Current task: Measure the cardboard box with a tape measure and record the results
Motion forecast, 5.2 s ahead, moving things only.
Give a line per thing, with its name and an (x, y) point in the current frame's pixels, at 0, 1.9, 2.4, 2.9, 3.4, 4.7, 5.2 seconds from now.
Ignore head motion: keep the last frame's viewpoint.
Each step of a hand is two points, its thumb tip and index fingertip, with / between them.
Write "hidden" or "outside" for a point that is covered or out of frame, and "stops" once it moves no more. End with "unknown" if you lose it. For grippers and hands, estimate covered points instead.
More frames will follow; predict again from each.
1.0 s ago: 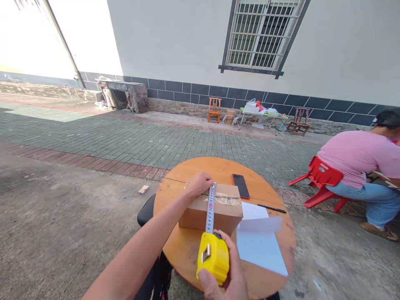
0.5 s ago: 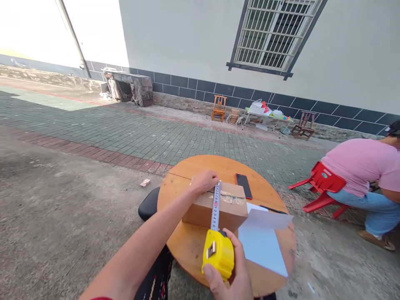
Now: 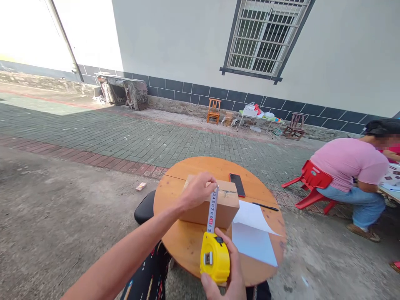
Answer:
yellow tape measure: (215, 257) (250, 276) (226, 272) (225, 275) (210, 257) (220, 250) hidden
left hand: (214, 184)/(216, 188) (213, 183)/(210, 187) (220, 247)/(211, 253) (208, 212)/(203, 211) (208, 178)/(205, 180) (209, 187)/(209, 191) (209, 205)/(208, 179)
right hand: (207, 269)/(220, 234) (246, 289)/(241, 253) (220, 290)/(222, 250) unknown

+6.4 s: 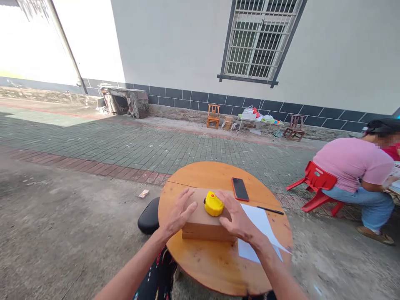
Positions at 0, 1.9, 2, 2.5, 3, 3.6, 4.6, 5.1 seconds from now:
brown cardboard box: (208, 217) (190, 197) stops
white paper notepad: (261, 233) (255, 237) (256, 238) (258, 231) (253, 235) stops
black pen: (270, 210) (270, 210) (270, 210) (270, 210) (270, 210) (270, 210) (313, 246) (301, 255)
left hand: (194, 202)/(193, 192) (238, 196)/(237, 196) (235, 198)/(233, 195) (267, 229)/(265, 235) (257, 252)/(256, 256) (264, 264)/(268, 261) (266, 268)/(268, 261) (267, 268)/(268, 260)

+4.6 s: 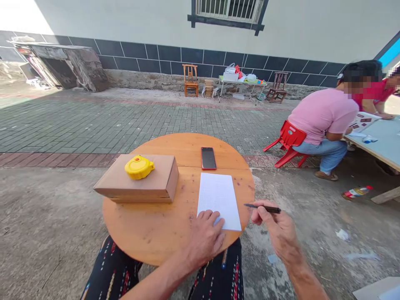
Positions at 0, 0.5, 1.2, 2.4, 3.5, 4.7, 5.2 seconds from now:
black pen: (262, 208) (252, 217) (241, 213) (240, 212) (242, 213) (240, 213) (244, 215)
right hand: (257, 208)/(254, 203) (243, 208)/(237, 205) (228, 205)/(226, 209) (227, 204)/(225, 209) (229, 204)/(227, 209) (228, 204)/(226, 210) (231, 205)/(229, 209)

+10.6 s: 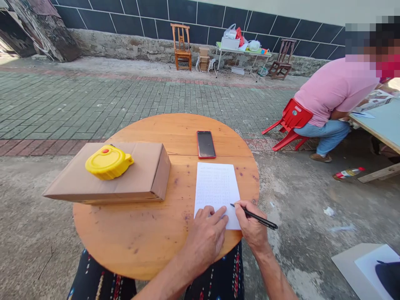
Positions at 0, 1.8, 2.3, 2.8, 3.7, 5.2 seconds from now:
black pen: (254, 216) hidden hidden hidden (229, 198) (213, 183)
left hand: (220, 225)/(227, 222) (225, 227)/(222, 223) (224, 223)/(223, 217) (220, 225)/(220, 226) (201, 238)/(207, 234) (191, 248)/(199, 235)

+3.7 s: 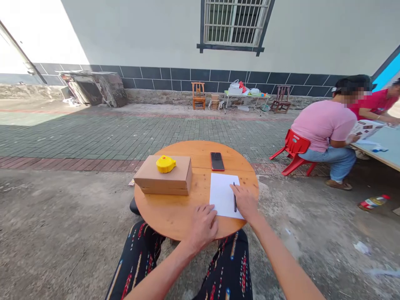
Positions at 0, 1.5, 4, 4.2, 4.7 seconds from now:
yellow tape measure: (166, 164) (166, 164) (166, 164) (166, 164) (193, 150)
black pen: (234, 197) (222, 186) stops
left hand: (214, 220)/(219, 218) (208, 222)/(213, 215) (134, 171)/(138, 165) (139, 171)/(145, 167) (140, 179)/(144, 165)

